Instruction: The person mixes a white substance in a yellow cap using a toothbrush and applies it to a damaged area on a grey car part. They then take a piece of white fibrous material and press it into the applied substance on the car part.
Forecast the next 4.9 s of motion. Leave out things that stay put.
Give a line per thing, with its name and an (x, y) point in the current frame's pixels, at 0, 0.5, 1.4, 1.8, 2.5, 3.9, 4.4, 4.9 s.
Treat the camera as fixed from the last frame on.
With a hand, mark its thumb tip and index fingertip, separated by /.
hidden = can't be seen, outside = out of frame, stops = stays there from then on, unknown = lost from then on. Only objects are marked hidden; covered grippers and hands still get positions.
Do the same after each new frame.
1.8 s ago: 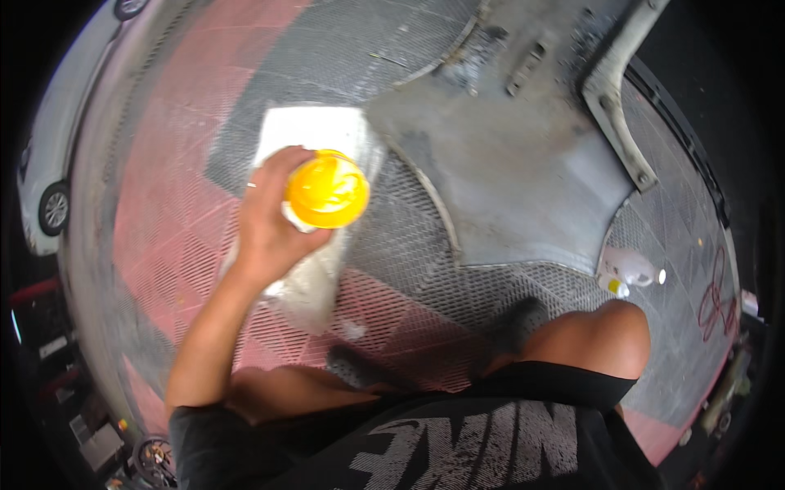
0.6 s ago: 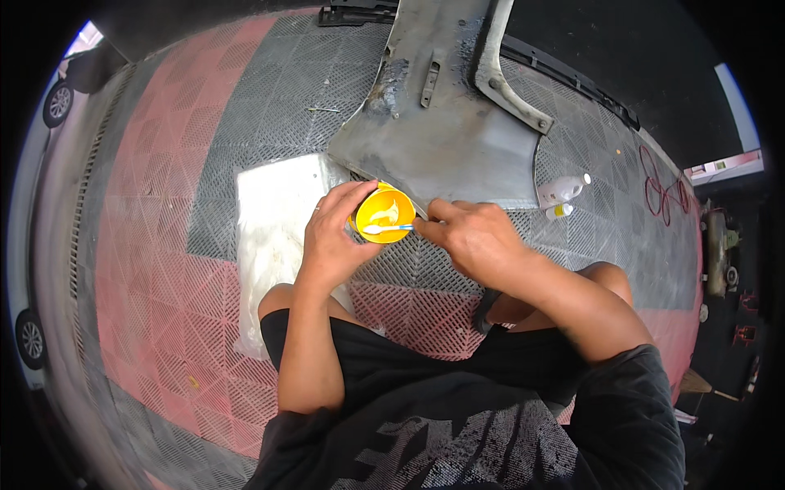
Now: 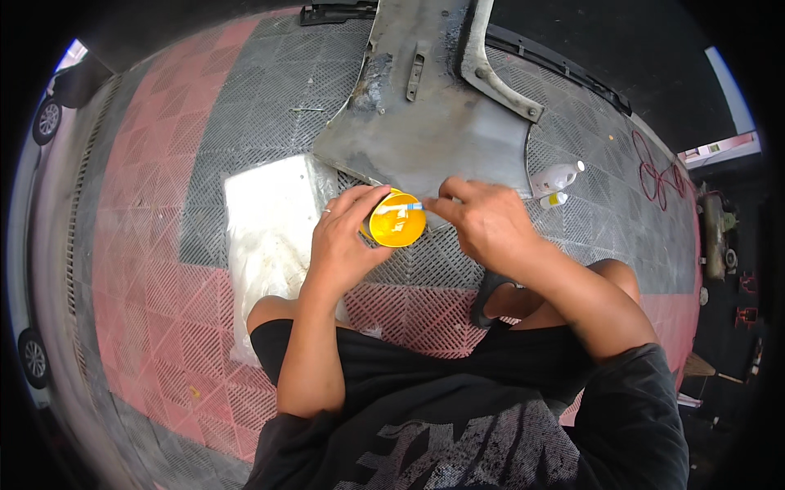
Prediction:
yellow cup: (395, 219) (388, 218) (381, 217) (381, 215) (380, 218) (380, 216) (371, 214) (368, 213)
blue and white toothbrush: (416, 206) (412, 225) (407, 219) (412, 205) (412, 221) (406, 204) (400, 210) (401, 217)
left hand: (385, 245)/(385, 189) (381, 244)/(377, 190) (378, 242)/(368, 190) (375, 239)/(366, 188) (379, 241)/(366, 191) (375, 237)/(367, 188) (365, 239)/(356, 190) (370, 233)/(351, 187)
right hand: (457, 218)/(438, 206) (459, 233)/(430, 217) (453, 227)/(432, 215) (450, 219)/(439, 209) (458, 221)/(431, 211) (449, 219)/(437, 211) (444, 223)/(422, 210) (447, 219)/(426, 211)

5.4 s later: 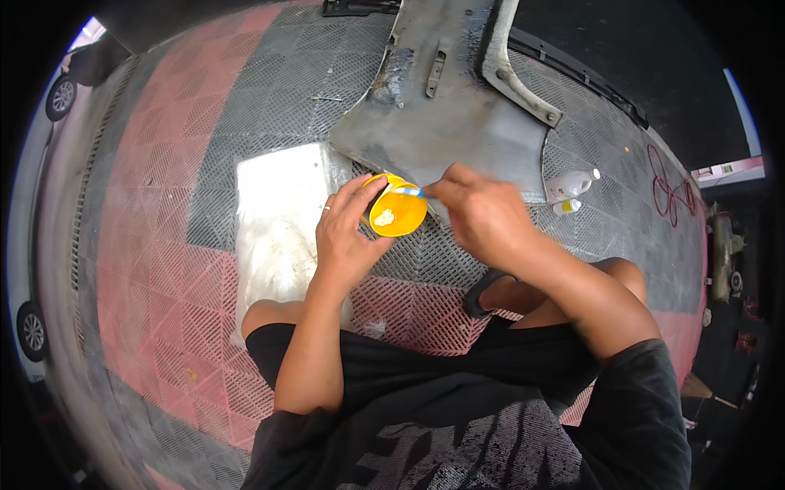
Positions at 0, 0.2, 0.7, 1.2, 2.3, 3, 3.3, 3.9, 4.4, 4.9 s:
blue and white toothbrush: (418, 192) (422, 213) (416, 206) (433, 200) (415, 197) (423, 207) (421, 204) (417, 199) (423, 215) (422, 188)
left hand: (388, 230)/(378, 179) (386, 231)/(381, 182) (384, 226)/(382, 181) (387, 227)/(387, 178) (390, 237)/(390, 189) (387, 236)/(389, 185) (395, 233)/(397, 184) (391, 234)/(390, 183) (391, 237)/(385, 182) (396, 232)/(383, 179)
right hand: (457, 208)/(436, 195) (467, 221)/(447, 211) (461, 226)/(444, 214) (473, 216)/(461, 206) (459, 210)/(435, 200) (466, 209)/(444, 202) (460, 212)/(445, 204) (458, 212)/(443, 203) (462, 216)/(444, 209) (460, 207)/(442, 194)

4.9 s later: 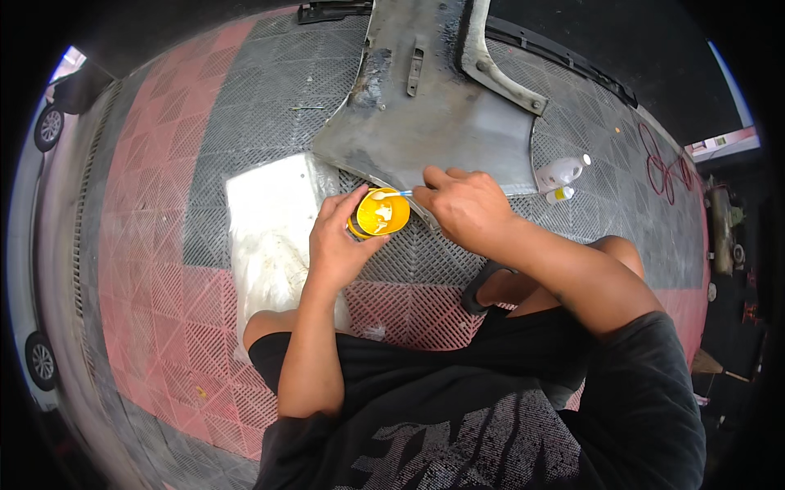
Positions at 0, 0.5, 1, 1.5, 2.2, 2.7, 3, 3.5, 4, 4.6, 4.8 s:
blue and white toothbrush: (405, 194) (408, 204) (409, 205) (403, 208) (398, 219) (387, 211) (396, 202) (397, 211) (398, 209) (395, 206) (402, 209)
left hand: (383, 239)/(366, 187) (378, 231)/(364, 184) (375, 230)/(368, 187) (375, 229)/(359, 186) (372, 236)/(364, 191) (367, 240)/(357, 194) (362, 241)/(362, 195) (362, 235)/(356, 190) (361, 237)/(353, 187) (371, 229)/(361, 183) (371, 230)/(359, 185)
right hand: (444, 209)/(426, 198) (446, 208)/(433, 200) (451, 213)/(427, 205) (443, 210)/(417, 196) (440, 225)/(418, 217) (430, 216)/(415, 210) (445, 205)/(414, 196) (438, 228)/(424, 217) (438, 208)/(417, 201) (443, 211)/(418, 203) (446, 210)/(426, 203)

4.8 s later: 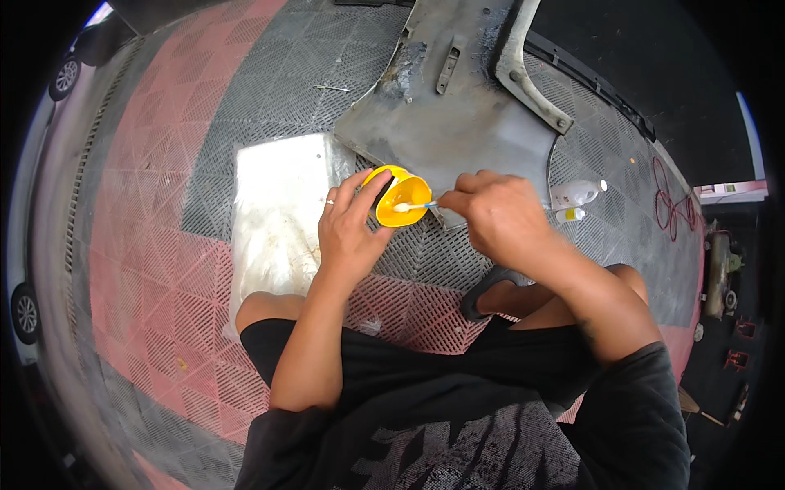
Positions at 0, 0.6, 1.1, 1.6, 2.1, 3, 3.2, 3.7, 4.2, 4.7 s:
yellow cup: (400, 200) (407, 202) (406, 207) (393, 204) (394, 202) (385, 189) (389, 190) (392, 190) (385, 182) (363, 167)
blue and white toothbrush: (429, 205) (433, 206) (432, 212) (418, 208) (425, 199) (414, 194) (421, 193) (421, 186) (439, 187) (466, 160)
left hand: (390, 221)/(387, 173) (393, 225)/(394, 175) (392, 229)/(394, 179) (386, 231)/(379, 181) (383, 226)/(383, 177) (374, 216)/(364, 168) (378, 215)/(371, 168) (380, 215)/(373, 166) (377, 207)/(363, 158) (374, 198)/(329, 150)
right hand: (473, 214)/(454, 203) (474, 212)/(458, 203) (474, 221)/(456, 210) (467, 215)/(446, 204) (467, 219)/(451, 202) (455, 208)/(438, 193) (461, 212)/(440, 196) (463, 201)/(446, 187) (468, 194)/(452, 191) (488, 163)/(469, 163)

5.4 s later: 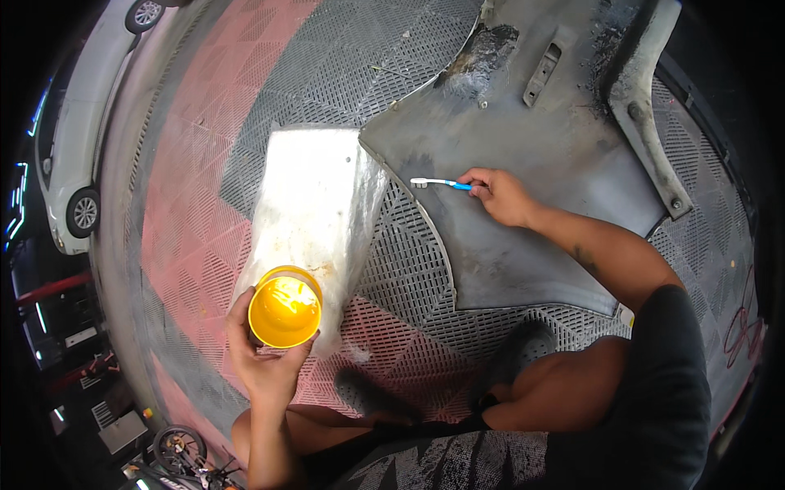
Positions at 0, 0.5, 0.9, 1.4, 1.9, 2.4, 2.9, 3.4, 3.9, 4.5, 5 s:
yellow cup: (285, 309) (306, 294) (305, 298) (310, 297) (405, 249) stops
blue and white toothbrush: (455, 185) (453, 183) (460, 201) (456, 176) (462, 181) (448, 186) (452, 178) (433, 199) (439, 213) (451, 220) (452, 206)
left hand: (312, 332)/(251, 290) (327, 321)/(275, 274) (324, 323)/(274, 277) (334, 317)/(287, 275) (417, 273)/(375, 241) (454, 258)/(443, 250) (451, 260)/(442, 248) (450, 264)/(440, 253) (453, 266)/(445, 253) (452, 265)/(444, 254) (451, 266)/(435, 256)
right hand: (474, 191)/(462, 186) (471, 186)/(460, 182) (482, 207)/(472, 202) (479, 180)/(468, 176) (483, 187)/(472, 181) (469, 191)/(460, 184) (471, 181)/(463, 178) (453, 209)/(448, 205) (448, 221)/(442, 216) (462, 229)/(456, 224) (468, 210)/(460, 203)

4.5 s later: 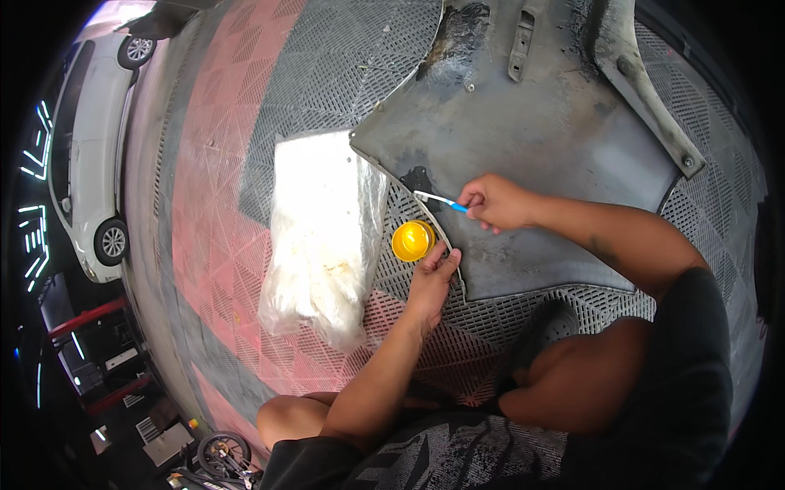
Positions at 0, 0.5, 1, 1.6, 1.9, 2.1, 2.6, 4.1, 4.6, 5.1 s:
blue and white toothbrush: (454, 206) (455, 192) (446, 189) (453, 157) (452, 168) (445, 159) (442, 156) (466, 181) (460, 182) (474, 146)
left hand: (459, 251)/(453, 241) (459, 252)/(446, 244) (458, 251)/(446, 243) (458, 249)/(447, 244) (457, 249)/(446, 244) (457, 250)/(446, 242) (457, 249)/(447, 243) (455, 248)/(445, 242) (456, 247)/(446, 240) (405, 272)/(420, 277)
right hand: (466, 214)/(460, 210) (471, 194)/(461, 188) (464, 192)/(454, 186) (473, 167)/(466, 162) (472, 174)/(465, 168) (462, 168)/(456, 160) (461, 168)/(450, 160) (487, 190)/(479, 182) (480, 184)/(471, 178) (491, 154)/(481, 144)

